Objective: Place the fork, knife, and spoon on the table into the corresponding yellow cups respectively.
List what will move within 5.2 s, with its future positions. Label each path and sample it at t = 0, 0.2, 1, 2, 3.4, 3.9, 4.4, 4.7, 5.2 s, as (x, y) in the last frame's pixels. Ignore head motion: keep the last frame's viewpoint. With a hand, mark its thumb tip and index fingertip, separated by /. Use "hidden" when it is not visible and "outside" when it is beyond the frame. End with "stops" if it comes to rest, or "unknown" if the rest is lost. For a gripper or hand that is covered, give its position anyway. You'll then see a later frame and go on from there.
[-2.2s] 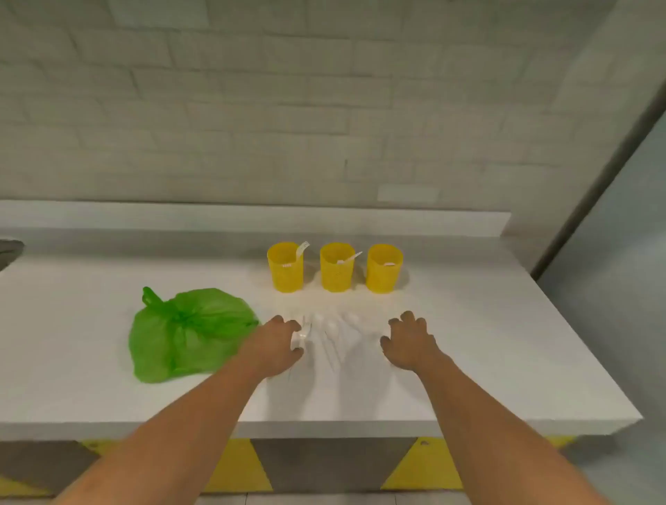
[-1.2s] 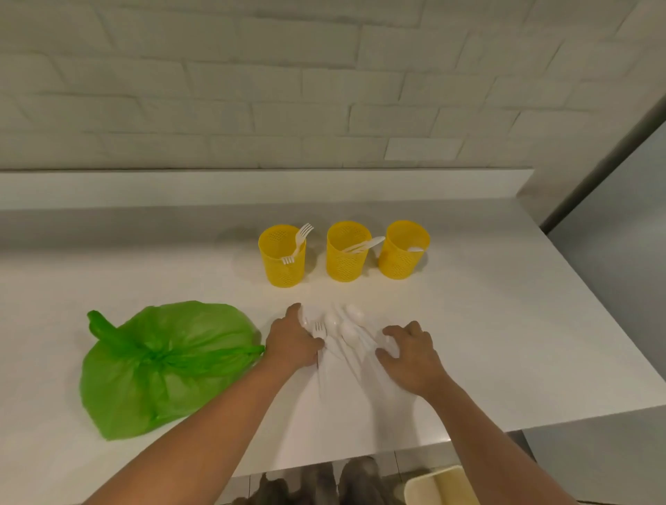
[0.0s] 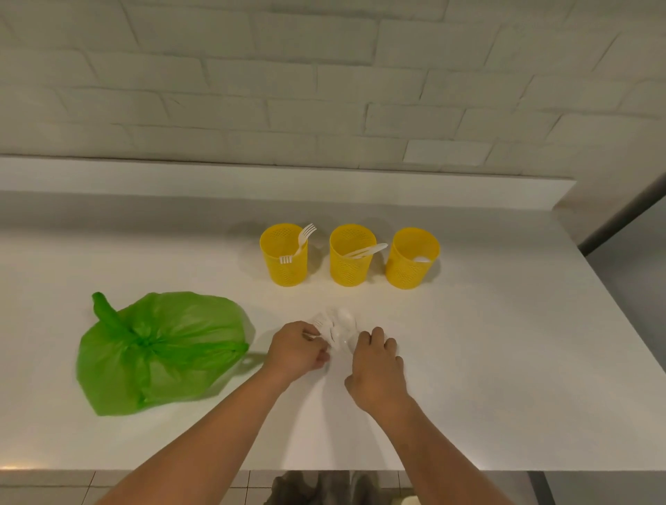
few white plastic forks: (322, 333) (328, 335) (328, 328) (402, 260) (305, 229) (280, 211) (287, 221) (291, 226) (297, 235)
few white plastic knives: (336, 330) (341, 325) (350, 329) (391, 262) (405, 263) (384, 252) (372, 253) (366, 257) (353, 249)
few white plastic spoons: (348, 327) (347, 331) (355, 342) (416, 290) (427, 279) (400, 263) (391, 261) (385, 254) (374, 254)
left hand: (320, 347)/(318, 340) (319, 352)/(324, 344) (317, 340)/(323, 322) (416, 276)/(399, 282) (310, 240)/(310, 233) (278, 206)/(275, 210) (306, 206)/(293, 182) (356, 214)/(347, 195) (351, 235)/(342, 242)
right hand: (356, 377)/(363, 348) (360, 374)/(363, 339) (364, 351)/(367, 338) (409, 317)/(387, 305) (414, 272)/(402, 295) (375, 263)/(384, 280) (364, 258)/(356, 265) (360, 247)/(343, 256) (353, 247)/(337, 262)

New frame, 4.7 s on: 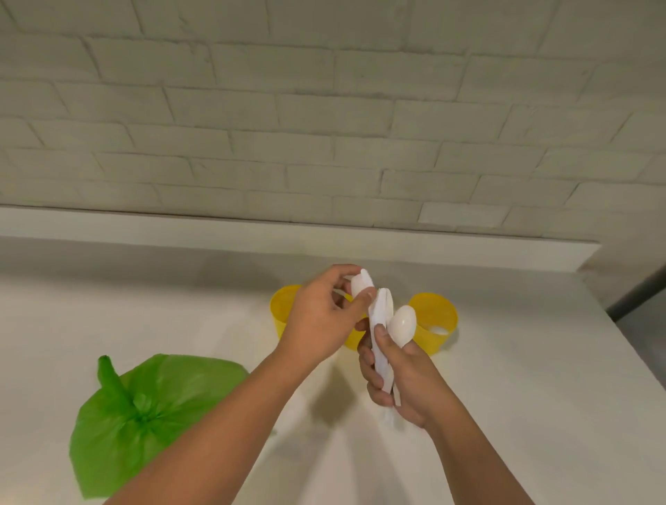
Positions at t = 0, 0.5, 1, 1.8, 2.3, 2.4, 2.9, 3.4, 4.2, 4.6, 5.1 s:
few white plastic knives: (380, 333) (365, 323) (360, 320) (352, 320) (351, 316) (354, 314) (358, 280) (371, 272) (377, 306) stops
few white plastic spoons: (400, 328) (388, 327) (388, 326) (386, 330) (389, 331) (388, 327) (416, 310) (484, 292) (453, 260) (437, 278) (432, 316)
left hand: (370, 289)/(361, 268) (364, 310)/(354, 316) (350, 306)/(353, 302) (362, 325)/(361, 323) (370, 324)/(337, 254) (370, 320)/(347, 262) (366, 286)/(358, 277) (372, 282)/(363, 277) (460, 242)/(462, 223) (447, 264)/(451, 253) (449, 270)/(448, 262)
right hand: (374, 324)/(355, 333) (366, 324)/(349, 338) (365, 328)/(351, 345) (369, 336)/(356, 355) (372, 338)/(362, 355) (372, 335)/(362, 353) (410, 309)/(387, 335) (464, 297)/(471, 315) (438, 263)/(442, 285) (430, 282)/(433, 273) (456, 297)/(452, 274)

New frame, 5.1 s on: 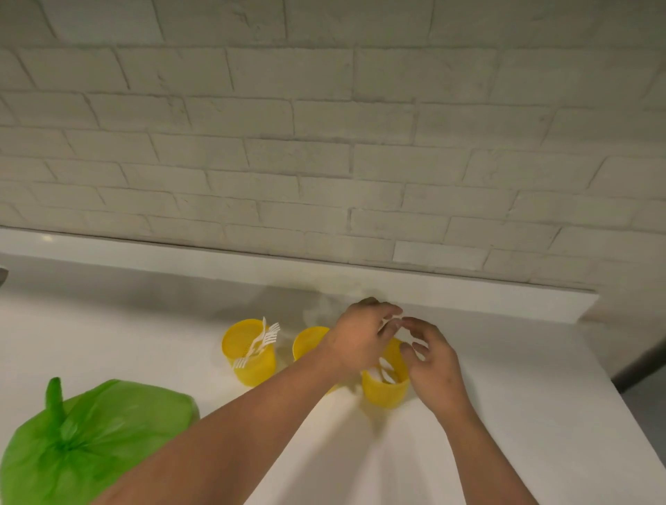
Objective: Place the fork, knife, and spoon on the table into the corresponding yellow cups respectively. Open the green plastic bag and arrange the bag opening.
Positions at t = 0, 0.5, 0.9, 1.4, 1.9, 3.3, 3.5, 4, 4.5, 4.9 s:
green plastic bag: (83, 439) (83, 439) (83, 439) (87, 463) (201, 484) (199, 495) (191, 500) (196, 497) (175, 499) (161, 502)
left hand: (396, 318)/(400, 308) (227, 369)/(217, 328) (6, 456)/(26, 401) (41, 461)/(71, 431) (165, 459)/(184, 430) (165, 443)/(175, 431) (137, 435)/(145, 429) (144, 417)/(141, 410) (136, 385)/(148, 383) (95, 379)/(85, 343)
right hand: (405, 346)/(400, 322) (288, 368)/(291, 334) (79, 458)/(111, 393) (95, 480)/(118, 432) (228, 485)/(229, 463) (254, 471)/(259, 452) (273, 480)/(262, 469) (315, 476)/(299, 466) (212, 454)/(238, 420) (191, 441)/(220, 419)

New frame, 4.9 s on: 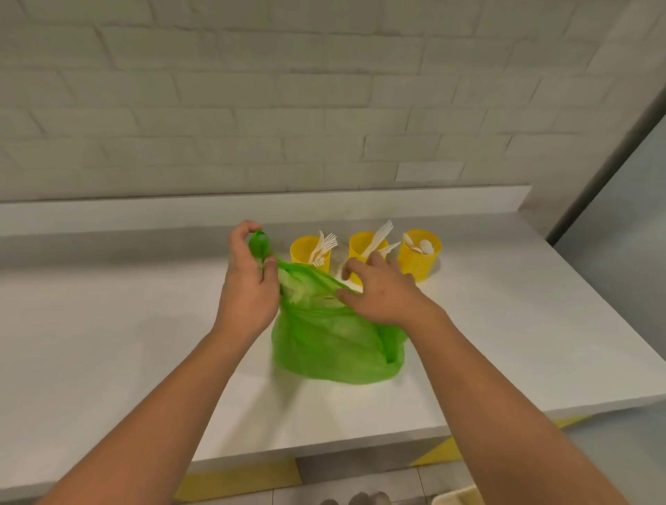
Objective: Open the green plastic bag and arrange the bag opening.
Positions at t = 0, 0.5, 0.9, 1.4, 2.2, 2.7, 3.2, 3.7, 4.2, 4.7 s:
green plastic bag: (335, 329) (336, 334) (342, 342) (341, 342) (342, 351) (346, 344) (330, 348) (334, 361) (335, 359) (335, 356)
left hand: (267, 255)/(260, 226) (259, 258)/(265, 244) (315, 315)/(317, 293) (301, 304)/(295, 305) (275, 297)/(279, 297) (306, 329)/(308, 283) (294, 330)/(277, 302) (273, 330)/(290, 326) (294, 303)/(293, 317) (304, 370)/(275, 320)
right hand: (338, 293)/(347, 280) (397, 309)/(398, 303) (396, 300)/(390, 290) (397, 323)/(396, 305) (402, 323)/(411, 307) (396, 320)/(399, 317) (376, 339)/(393, 319) (404, 341)/(386, 337) (385, 304)/(388, 328) (371, 357)/(399, 349)

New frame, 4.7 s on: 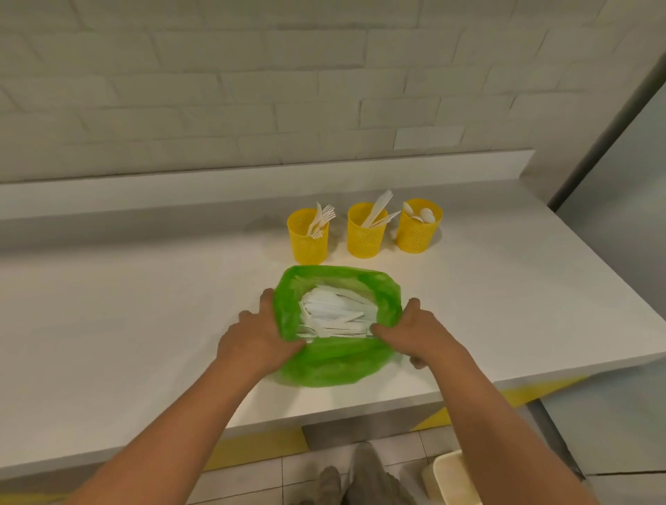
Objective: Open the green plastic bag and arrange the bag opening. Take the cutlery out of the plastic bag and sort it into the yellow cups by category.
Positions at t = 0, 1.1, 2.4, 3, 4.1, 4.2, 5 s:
green plastic bag: (337, 327) (316, 326) (316, 325) (324, 327) (325, 327) (325, 328) (331, 336)
bundle of white plastic cutlery, mostly forks: hidden hidden hidden hidden (330, 307) (327, 308) (321, 297)
left hand: (306, 342)/(274, 294) (285, 313)/(257, 291) (263, 314)/(251, 282) (275, 311)/(264, 278) (274, 311)/(270, 277) (281, 314)/(278, 280) (276, 306)/(284, 275)
right hand: (373, 327)/(401, 318) (338, 309)/(329, 297) (332, 347)/(337, 309) (337, 343)/(344, 322) (337, 332)/(342, 310) (335, 337)/(339, 308) (336, 306)/(335, 302)

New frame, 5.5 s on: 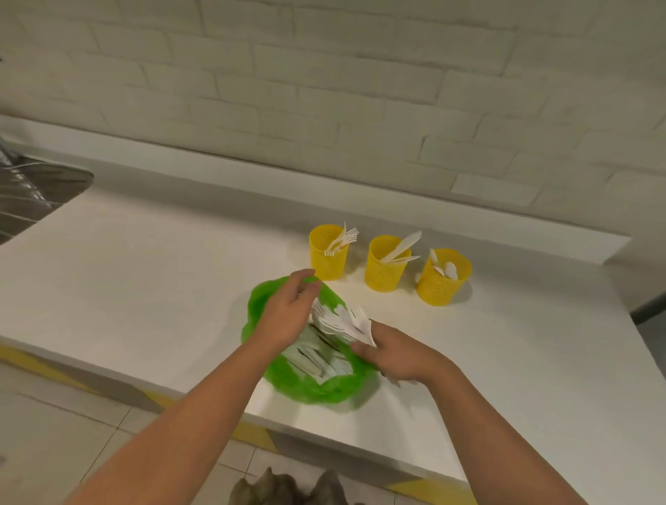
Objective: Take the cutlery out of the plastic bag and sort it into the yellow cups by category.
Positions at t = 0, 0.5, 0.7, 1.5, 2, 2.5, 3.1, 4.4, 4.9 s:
bundle of white plastic cutlery, mostly forks: (350, 327) (360, 311) (359, 300) (380, 252) (370, 232) (374, 233) (433, 228) (451, 229) (445, 217)
bundle of white plastic knives: hidden hidden hidden hidden hidden (351, 225) (355, 222) (421, 243) (411, 231)
left hand: (318, 284)/(318, 273) (358, 263)/(361, 258) (356, 244)/(365, 243) (354, 271)/(359, 280) (353, 250)/(364, 238) (339, 242)/(350, 245) (358, 223)/(364, 236) (431, 240)/(434, 257) (419, 231)/(420, 235)
right hand: (351, 342)/(342, 324) (339, 326)/(340, 320) (336, 317)/(337, 306) (357, 248)/(361, 249) (354, 237)/(358, 221) (355, 234)/(356, 222) (411, 219)/(412, 223) (426, 224)/(427, 237) (420, 216)/(420, 218)

